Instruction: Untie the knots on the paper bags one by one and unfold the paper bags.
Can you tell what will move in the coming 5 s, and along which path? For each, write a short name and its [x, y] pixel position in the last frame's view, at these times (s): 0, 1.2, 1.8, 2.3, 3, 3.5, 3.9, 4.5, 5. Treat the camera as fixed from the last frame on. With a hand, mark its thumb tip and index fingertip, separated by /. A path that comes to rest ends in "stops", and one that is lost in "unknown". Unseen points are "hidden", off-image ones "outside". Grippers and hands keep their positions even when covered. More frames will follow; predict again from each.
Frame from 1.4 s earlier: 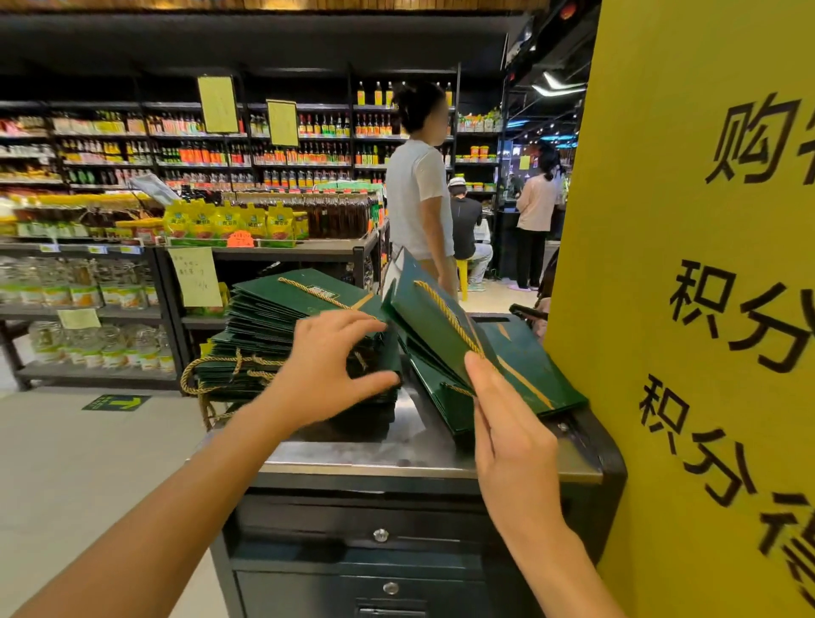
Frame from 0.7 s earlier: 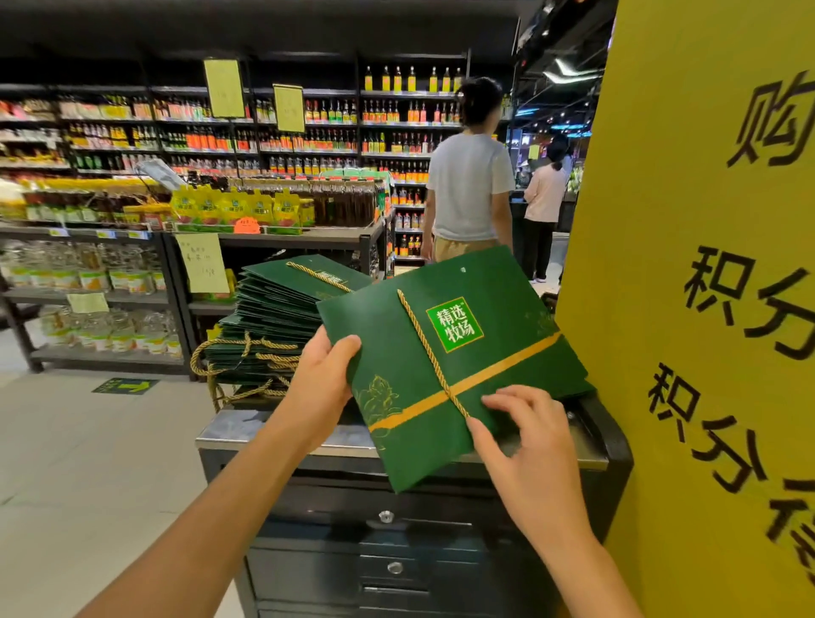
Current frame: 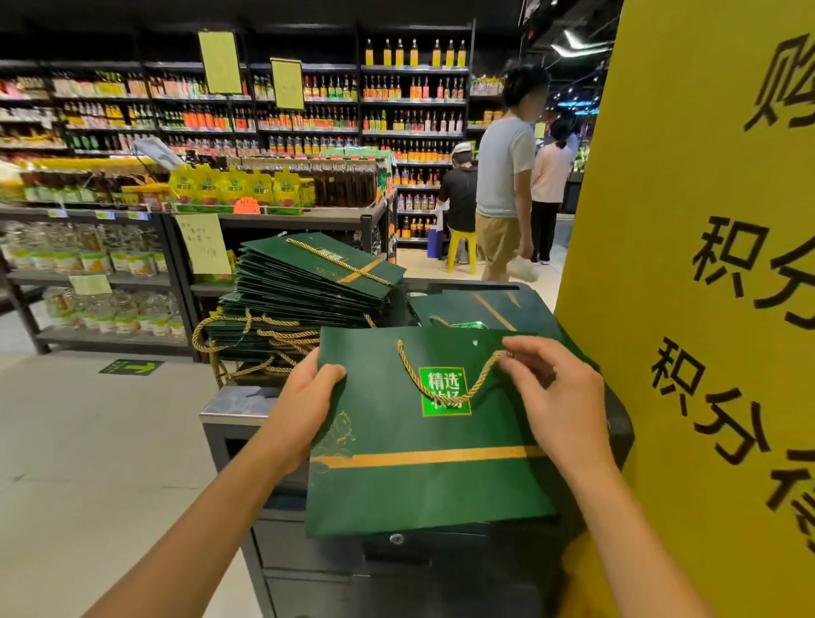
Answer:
green paper bag with gold rope handles: [436, 431] [434, 459] [440, 461] [443, 462] [445, 462] [444, 454] [459, 467] [469, 479] [473, 488]
left hand: [339, 370]/[359, 355] [451, 369]/[443, 345] [450, 375]/[440, 351] [451, 377]/[441, 351] [454, 382]/[445, 353] [450, 403]/[444, 394] [458, 449]/[458, 437] [468, 463]/[467, 454] [475, 471]/[477, 467]
right hand: [506, 363]/[503, 339] [482, 380]/[480, 370] [473, 355]/[467, 351] [474, 375]/[472, 369] [467, 379]/[472, 374] [486, 404]/[485, 396] [490, 440]/[490, 435] [499, 457]/[495, 443] [499, 464]/[507, 415]

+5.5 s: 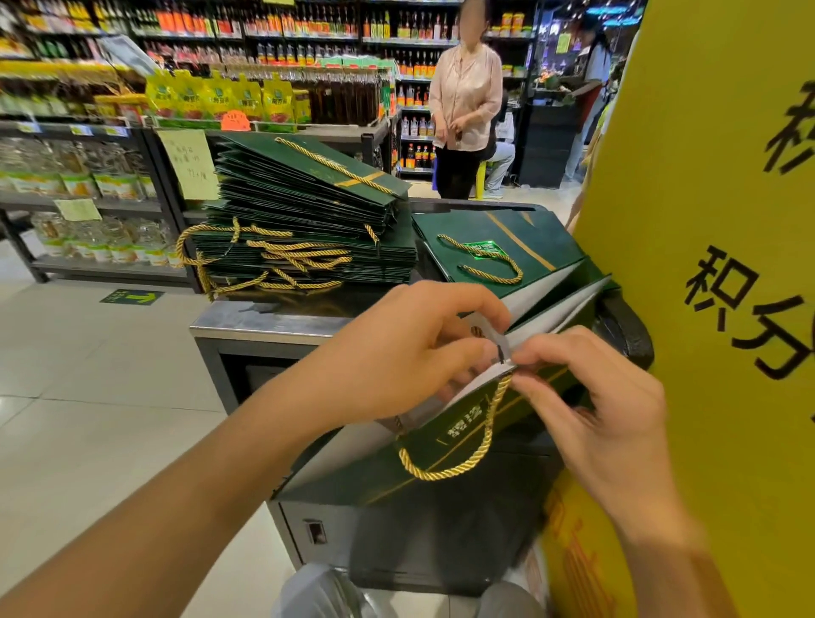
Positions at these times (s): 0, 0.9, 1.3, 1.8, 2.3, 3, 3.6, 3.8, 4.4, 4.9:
green paper bag with gold rope handles: [461, 414] [456, 409] [450, 428] [447, 296] [512, 121] [516, 314] [509, 332] [508, 329] [497, 336] [499, 339]
left hand: [485, 349]/[506, 339] [448, 303]/[450, 308] [456, 396]/[472, 364] [377, 280]/[388, 251] [388, 174]/[402, 172] [418, 268]/[436, 283] [424, 292]/[429, 298] [418, 292]/[426, 296] stops
right hand: [516, 373]/[515, 356] [521, 379]/[523, 353] [496, 347]/[492, 299] [528, 302]/[536, 304] [666, 136]/[622, 165] [589, 307]/[586, 278] [425, 266]/[444, 292] [412, 278]/[449, 286] [454, 278]/[452, 294] [457, 273]/[455, 282]

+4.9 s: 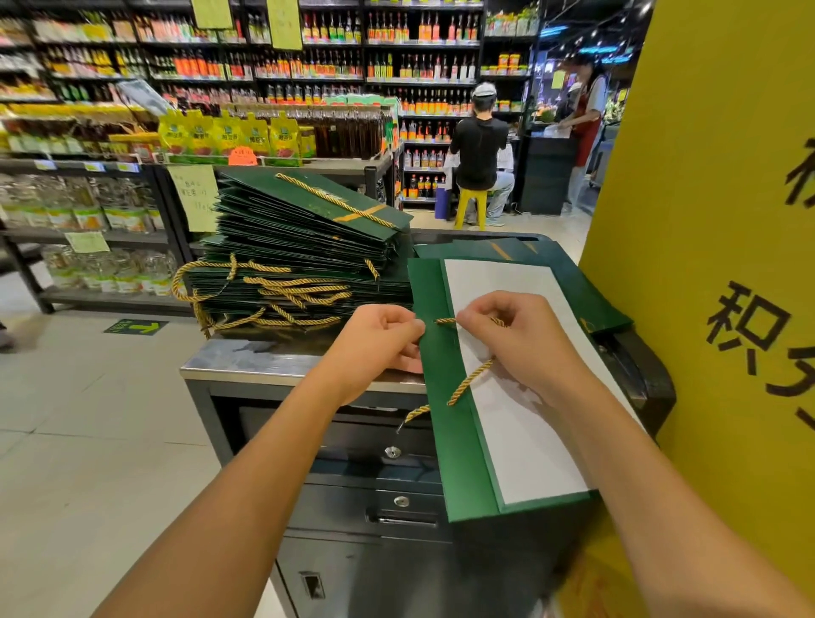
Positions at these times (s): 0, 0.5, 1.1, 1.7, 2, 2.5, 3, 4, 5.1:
green paper bag with gold rope handles: [507, 380] [507, 377] [506, 375] [507, 364] [511, 364] [555, 197] [537, 301] [507, 387] [503, 388]
left hand: [419, 329]/[430, 336] [428, 329]/[431, 336] [437, 356]/[437, 331] [431, 341]/[434, 325] [429, 334]/[430, 328] [421, 225]/[428, 223] [423, 279]/[422, 278] [429, 340]/[427, 344] [427, 339]/[426, 348]
right hand: [460, 310]/[459, 320] [465, 316]/[463, 298] [482, 351]/[480, 350] [545, 329]/[563, 301] [570, 336]/[586, 361] [768, 149]/[711, 186] [628, 292]/[637, 276] [449, 324]/[451, 329] [455, 371]/[455, 374]

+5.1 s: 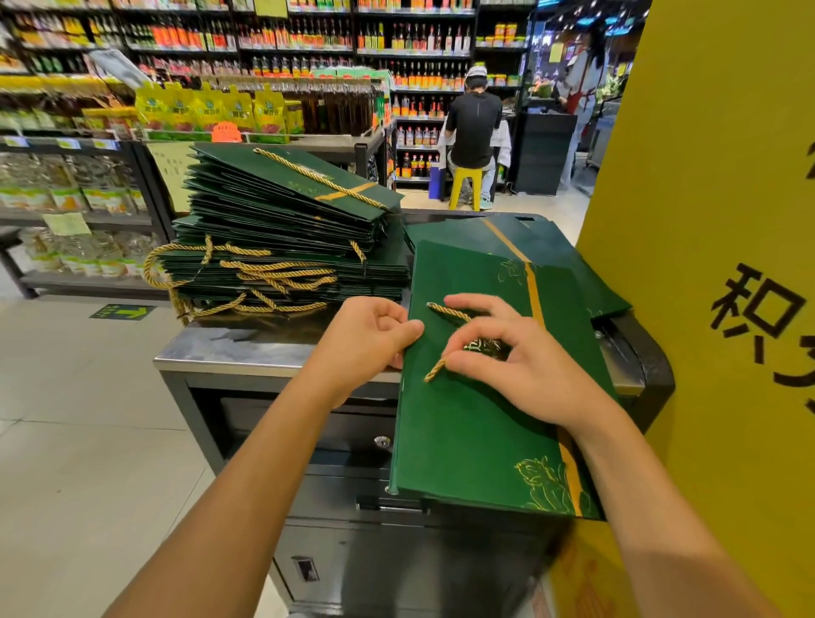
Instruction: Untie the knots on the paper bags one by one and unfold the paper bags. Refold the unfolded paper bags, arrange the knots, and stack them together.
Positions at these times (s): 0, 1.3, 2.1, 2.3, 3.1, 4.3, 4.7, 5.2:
green paper bag with gold rope handles: [497, 376] [500, 327] [509, 237] [510, 251] [506, 259] [524, 244] stops
green paper bag with gold rope handles: [306, 177] [306, 177] [306, 177] [306, 177] [306, 177] [345, 185] [306, 181] [328, 152]
left hand: [417, 326]/[416, 334] [407, 320]/[402, 278] [467, 243]/[462, 233] [465, 246]/[462, 230] [502, 263]/[487, 243] [316, 94]/[321, 110] [219, 133]/[188, 146] [217, 166]/[203, 165]
right hand: [446, 359]/[446, 362] [560, 342]/[578, 309] [571, 239]/[570, 228] [560, 256]/[562, 248] [510, 259]/[522, 245] [381, 179]/[407, 227] [354, 199]/[386, 225] [371, 180]/[390, 185]

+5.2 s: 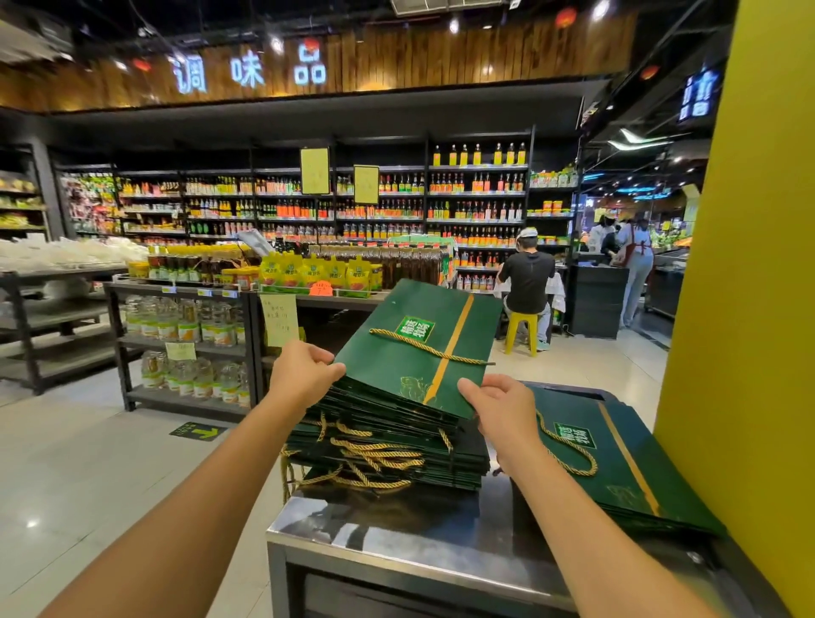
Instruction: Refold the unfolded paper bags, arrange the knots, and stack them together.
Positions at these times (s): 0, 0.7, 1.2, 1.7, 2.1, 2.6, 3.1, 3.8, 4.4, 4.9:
green paper bag with gold rope handles: [420, 344] [510, 397] [568, 496] [573, 535] [580, 591] [578, 616] outside outside outside outside
left hand: [343, 364]/[332, 361] [419, 429]/[412, 420] [495, 515]/[490, 495] [495, 544]/[494, 526] [502, 612]/[491, 588] [510, 551]/[498, 542] [502, 524]/[509, 506] [500, 516]/[515, 493] [532, 521]/[527, 488] [515, 521]/[518, 520]
right hand: [460, 380]/[474, 381] [598, 468]/[598, 455] [678, 586]/[694, 562] [666, 577]/[671, 576] [564, 522]/[564, 513] [540, 523]/[523, 503] [539, 504]/[529, 497] [529, 515]/[530, 510] [530, 507]/[534, 512] [531, 512]/[537, 514]

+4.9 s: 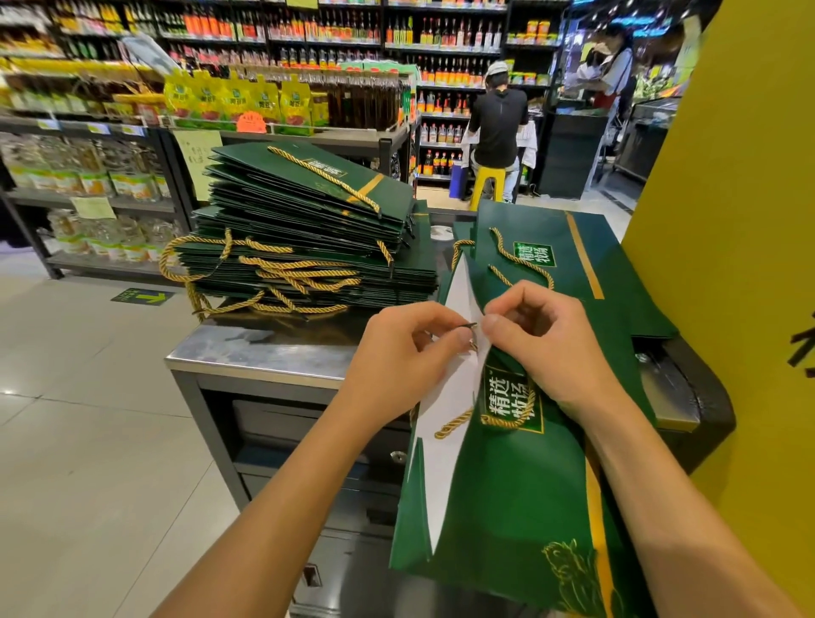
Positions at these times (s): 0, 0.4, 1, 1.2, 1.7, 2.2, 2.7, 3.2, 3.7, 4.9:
green paper bag with gold rope handles: [528, 433] [531, 430] [524, 428] [501, 409] [511, 382] [649, 126] [556, 292] [541, 360] [525, 387] [533, 395]
left hand: [461, 332]/[466, 332] [415, 319]/[425, 312] [433, 348]/[424, 283] [420, 335]/[412, 295] [426, 306]/[427, 326] [403, 111]/[420, 160] [427, 222]/[428, 218] [439, 323]/[441, 326] [423, 341]/[430, 338] [441, 330]/[435, 338]
right hand: [480, 321]/[487, 322] [480, 322]/[483, 320] [449, 354]/[450, 328] [482, 357]/[485, 321] [613, 364]/[629, 375] outside [708, 286]/[724, 253] [626, 370]/[643, 331] [438, 301]/[441, 268] [498, 303]/[485, 295]

